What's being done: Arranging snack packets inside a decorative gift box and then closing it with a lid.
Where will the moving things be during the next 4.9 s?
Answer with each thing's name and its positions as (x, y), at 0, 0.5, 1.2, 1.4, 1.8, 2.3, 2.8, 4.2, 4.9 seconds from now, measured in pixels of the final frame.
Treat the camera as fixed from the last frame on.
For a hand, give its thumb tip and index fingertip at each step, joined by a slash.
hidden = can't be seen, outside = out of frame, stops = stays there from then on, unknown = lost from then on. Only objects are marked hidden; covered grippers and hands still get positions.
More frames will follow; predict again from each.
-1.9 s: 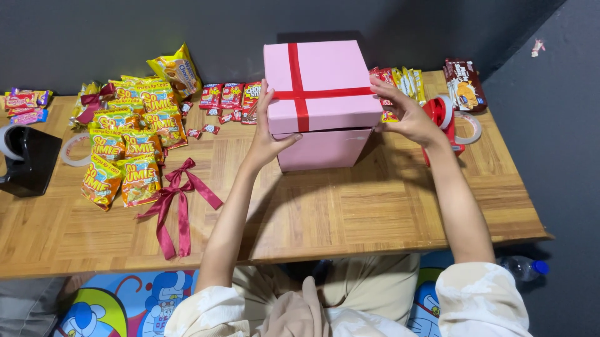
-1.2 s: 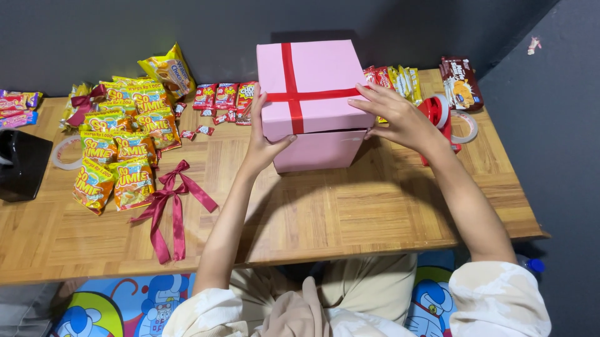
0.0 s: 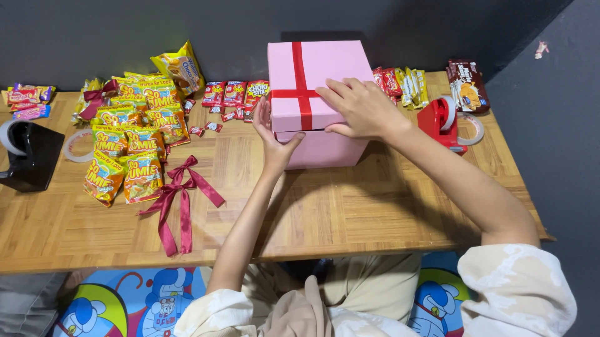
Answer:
left hand: (308, 133)/(258, 102) (309, 135)/(259, 102) (308, 134)/(253, 103) (308, 134)/(250, 106) (309, 131)/(252, 106) (308, 131)/(276, 108) stops
right hand: (324, 129)/(320, 86) (334, 108)/(317, 76) (326, 108)/(310, 77) (323, 117)/(306, 90) (322, 126)/(303, 103) (324, 128)/(305, 106) (380, 141)/(369, 99) (371, 141)/(360, 102) (357, 128)/(354, 107)

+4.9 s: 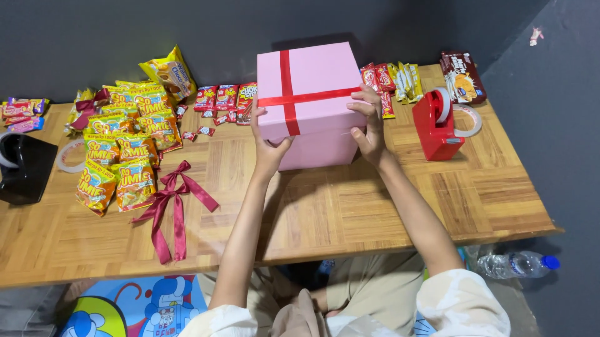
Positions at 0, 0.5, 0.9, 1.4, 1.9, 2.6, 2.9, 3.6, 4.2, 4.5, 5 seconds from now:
pink lid with red ribbon: (311, 86) (312, 88) (311, 88) (309, 85) (308, 87) (314, 88) (314, 86) (313, 90) (318, 91) (318, 98) (324, 101)
left hand: (297, 133)/(267, 109) (297, 136)/(260, 107) (294, 134)/(253, 104) (287, 139)/(254, 114) (283, 143)/(255, 114) (287, 147)/(256, 116) (288, 147)/(256, 116) (290, 149)/(256, 115) (289, 144)/(264, 132) (322, 169)/(316, 154) (333, 185)/(308, 152)
right hand: (349, 127)/(345, 106) (350, 126)/(370, 95) (351, 125)/(372, 94) (356, 127)/(371, 92) (357, 127)/(369, 91) (361, 132)/(367, 97) (361, 131)/(369, 95) (338, 128)/(366, 102) (337, 134)/(362, 111) (324, 148)/(349, 129) (340, 159)/(340, 139)

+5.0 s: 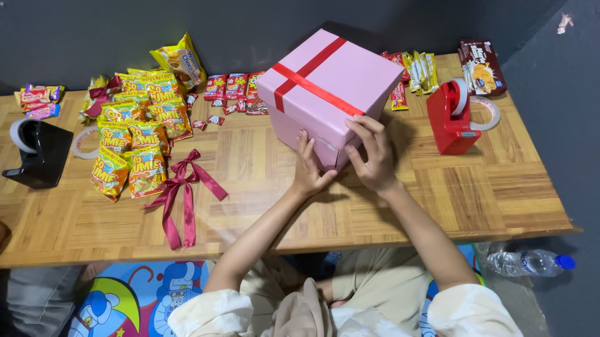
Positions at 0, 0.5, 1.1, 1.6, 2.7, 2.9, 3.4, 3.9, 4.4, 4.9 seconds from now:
pink lid with red ribbon: (330, 82) (334, 80) (334, 78) (336, 75) (342, 78) (342, 78) (333, 74) stops
pink gift box base: (317, 140) (321, 137) (320, 135) (321, 133) (332, 143) stops
left hand: (338, 172)/(313, 138) (353, 151)/(336, 142) (350, 151)/(331, 141) (348, 152)/(331, 142) (345, 133)/(345, 104) (369, 136)/(364, 99) (372, 130)/(362, 97) (363, 126)/(366, 95) (365, 127)/(368, 97) (366, 129)/(370, 100)
right hand: (345, 143)/(346, 122) (353, 145)/(342, 118) (344, 141)/(336, 120) (345, 143)/(337, 122) (352, 135)/(369, 108) (353, 135)/(395, 84) (361, 131)/(376, 82) (363, 129)/(375, 87) (366, 129)/(378, 86) (372, 135)/(380, 88)

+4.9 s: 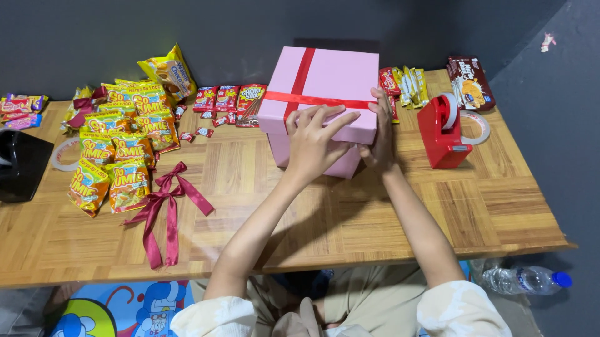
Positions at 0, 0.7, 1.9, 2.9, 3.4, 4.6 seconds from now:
pink gift box base: (317, 154) (317, 153) (321, 155) (320, 153) (318, 155) (328, 166)
left hand: (353, 143)/(356, 115) (348, 143)/(357, 115) (353, 158)/(354, 122) (339, 143)/(349, 128) (347, 129)/(334, 106) (314, 83)/(298, 46)
right hand: (359, 150)/(366, 103) (357, 146)/(366, 104) (350, 159)/(362, 124) (383, 147)/(359, 129) (370, 57)/(357, 54) (320, 81)/(321, 48)

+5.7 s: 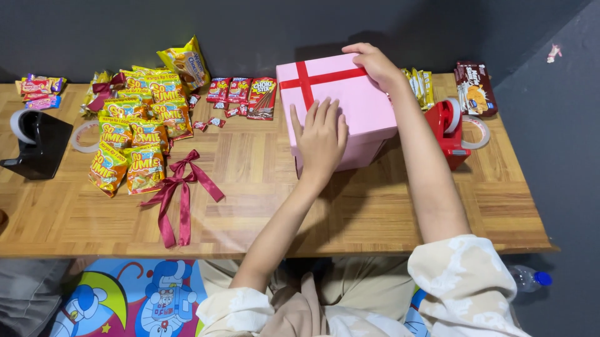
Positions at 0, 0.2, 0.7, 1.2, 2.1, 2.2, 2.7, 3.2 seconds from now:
pink lid with red ribbon: (336, 101) (334, 99) (318, 100) (324, 98) (321, 101) (321, 102) (331, 117) (335, 116)
pink gift box base: (337, 154) (336, 153) (320, 155) (328, 154) (330, 158) (331, 159) (330, 174) (332, 173)
left hand: (342, 116)/(334, 101) (328, 111)/(321, 88) (273, 102)/(242, 93) (276, 69)/(258, 56) (295, 134)/(277, 109) (296, 136)/(285, 112) (294, 145)/(293, 128) (296, 143)/(298, 126)
right hand: (359, 61)/(344, 51) (360, 63)/(346, 49) (375, 89)/(368, 84) (372, 114)/(372, 106) (374, 117)/(368, 94) (373, 116)/(365, 91) (384, 140)/(374, 121) (388, 142)/(377, 125)

